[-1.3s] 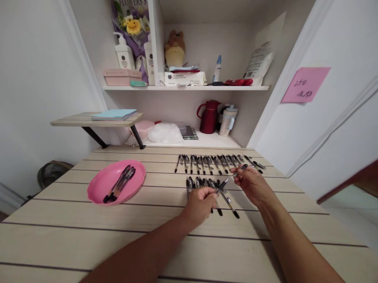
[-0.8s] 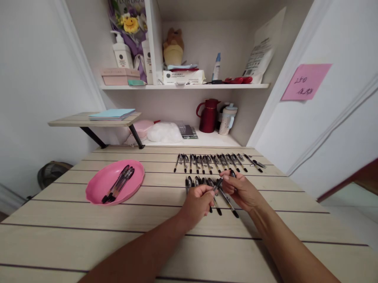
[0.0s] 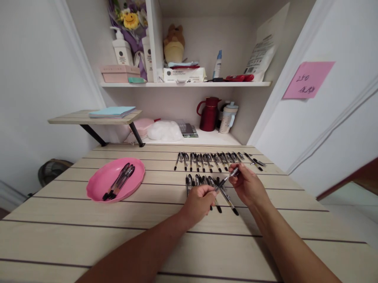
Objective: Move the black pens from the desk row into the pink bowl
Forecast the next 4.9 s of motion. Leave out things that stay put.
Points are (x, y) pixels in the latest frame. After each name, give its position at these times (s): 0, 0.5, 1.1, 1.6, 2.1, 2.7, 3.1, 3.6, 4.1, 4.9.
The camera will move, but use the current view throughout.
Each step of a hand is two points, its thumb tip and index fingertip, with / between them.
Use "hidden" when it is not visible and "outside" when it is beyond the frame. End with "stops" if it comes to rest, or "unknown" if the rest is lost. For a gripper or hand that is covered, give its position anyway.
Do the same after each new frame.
black pen: (219, 186) (217, 186) (212, 187) (212, 185) (167, 144) (121, 176) hidden hidden hidden hidden
black pen: (229, 201) (229, 201) (229, 201) (229, 201) (229, 201) (229, 201) (229, 201) (229, 201) (231, 196) (214, 190)
clear pen cap with black clip: (234, 172) (224, 178) hidden hidden hidden hidden hidden hidden hidden hidden
left hand: (215, 193)/(218, 196) (215, 191)/(218, 195) (211, 191)/(215, 195) (211, 192)/(216, 188) (163, 152)/(163, 144) (116, 178)/(118, 181) (139, 167)/(140, 162) (212, 201)/(217, 200) (226, 202)/(227, 200) (212, 183)/(211, 188)
right hand: (240, 164)/(234, 167) (228, 169)/(222, 172) (218, 174)/(215, 179) (218, 175)/(214, 179) (226, 177)/(231, 183) (222, 183)/(227, 190) (225, 182)/(229, 189) (221, 197)/(230, 198) (227, 200)/(229, 200) (219, 187)/(224, 196)

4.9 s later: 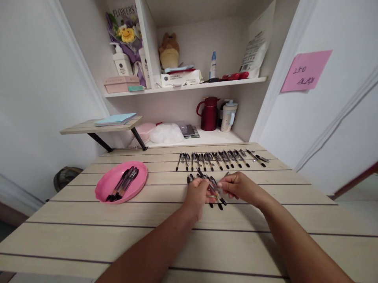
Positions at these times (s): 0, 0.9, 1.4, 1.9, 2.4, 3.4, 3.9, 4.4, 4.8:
black pen: (211, 187) (216, 201) (215, 199) (214, 188) (215, 186) (215, 186) (214, 187) (213, 183) (213, 183)
left hand: (211, 180)/(211, 186) (222, 194)/(224, 197) (219, 192)/(223, 194) (218, 190)/(221, 192) (218, 189)/(222, 192) (217, 189)/(221, 192) (217, 189)/(221, 192) (217, 187)/(219, 190) (215, 187)/(218, 191)
right hand: (218, 184)/(224, 193) (227, 167)/(227, 171) (222, 171)/(223, 175) (224, 169)/(220, 174) (222, 175)/(218, 172) (223, 172)/(219, 173) (222, 174)/(221, 174) (232, 171)/(231, 168) (234, 182)/(225, 181)

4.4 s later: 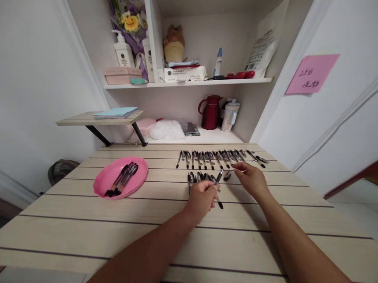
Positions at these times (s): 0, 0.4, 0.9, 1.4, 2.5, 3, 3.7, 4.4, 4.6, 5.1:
black pen: (216, 182) (216, 182) (217, 183) (216, 183) (220, 187) (219, 187) (215, 186) (209, 169) (182, 148) hidden
clear pen cap with black clip: (227, 176) (227, 177) (238, 166) hidden (230, 172) (224, 178) hidden hidden hidden hidden
left hand: (219, 186)/(220, 189) (217, 186)/(219, 190) (218, 188)/(220, 191) (217, 188)/(220, 190) (221, 191)/(223, 195) (218, 194)/(222, 195) (216, 191)/(219, 189) (207, 177)/(209, 172) (182, 156)/(183, 153) unknown
right hand: (233, 170)/(231, 168) (234, 181)/(225, 180) (237, 166)/(238, 165) (224, 173)/(220, 170) (233, 164)/(233, 164) (224, 170)/(222, 165) (221, 171)/(217, 173) (231, 164)/(222, 168) (230, 166)/(226, 170) (225, 171)/(223, 173)

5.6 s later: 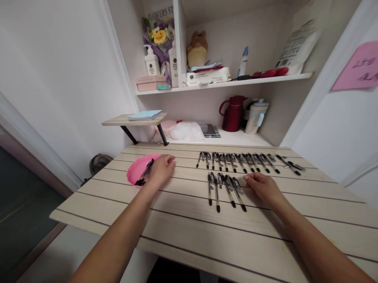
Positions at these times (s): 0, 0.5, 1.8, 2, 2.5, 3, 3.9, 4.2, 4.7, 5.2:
black pen: (238, 195) (238, 195) (225, 175) (225, 185) (234, 186) stops
left hand: (174, 164)/(175, 160) (238, 196)/(236, 197) (225, 179)/(225, 175) (226, 187)/(229, 184) (234, 189)/(235, 196) (232, 188)/(234, 194) stops
right hand: (245, 178)/(247, 183) (244, 182)/(248, 189) (241, 191)/(247, 194) (247, 180)/(251, 185) (252, 168)/(251, 172) (246, 172)/(244, 175) (247, 173)/(242, 171) (243, 177)/(241, 174) stops

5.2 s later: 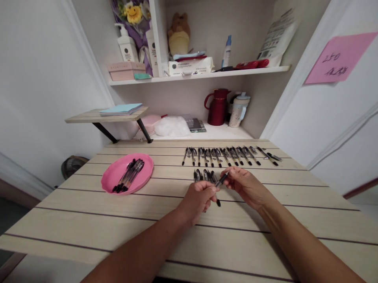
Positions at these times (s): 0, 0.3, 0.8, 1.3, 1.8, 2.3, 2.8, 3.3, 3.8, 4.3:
black pen: (217, 185) (216, 185) (213, 180) (213, 179) (217, 181) (218, 184) (216, 182) (215, 182) (209, 170) (217, 180)
clear pen cap with black clip: hidden hidden (224, 179) (235, 170) (238, 167) (230, 171) (224, 173) hidden hidden hidden
left hand: (217, 189)/(216, 194) (216, 189)/(217, 192) (213, 186)/(214, 189) (213, 185)/(212, 188) (215, 188)/(214, 192) (216, 190)/(217, 194) (214, 191)/(215, 192) (212, 191)/(214, 192) (208, 178)/(211, 173) (216, 186)/(215, 188)
right hand: (228, 172)/(225, 174) (226, 174)/(225, 176) (228, 180)/(221, 174) (235, 172)/(231, 169) (239, 169)/(237, 160) (231, 173)/(228, 166) (221, 176)/(218, 176) (220, 177)/(216, 177) (235, 165)/(224, 166) (224, 174)/(216, 174)

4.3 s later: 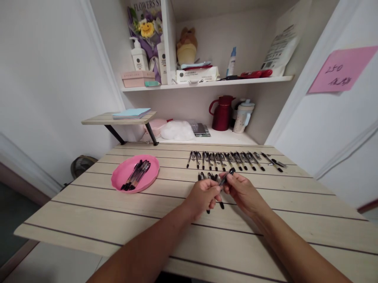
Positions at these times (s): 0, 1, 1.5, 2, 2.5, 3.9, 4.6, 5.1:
black pen: (221, 182) (162, 150) (144, 169) hidden hidden hidden hidden hidden
black pen: (220, 201) (220, 201) (220, 201) (220, 201) hidden (224, 186) stops
left hand: (220, 187)/(220, 190) (163, 157)/(164, 155) (144, 174)/(142, 169) (208, 188)/(207, 188) (222, 195)/(220, 184) (216, 197)/(220, 197) (220, 195)/(221, 195) (221, 196)/(223, 195)
right hand: (228, 176)/(221, 177) (236, 171)/(227, 173) (230, 173)/(225, 176) (223, 187)/(225, 188) (228, 191)/(225, 193) (230, 175)/(230, 179) (234, 172)/(226, 173) (231, 174)/(225, 173)

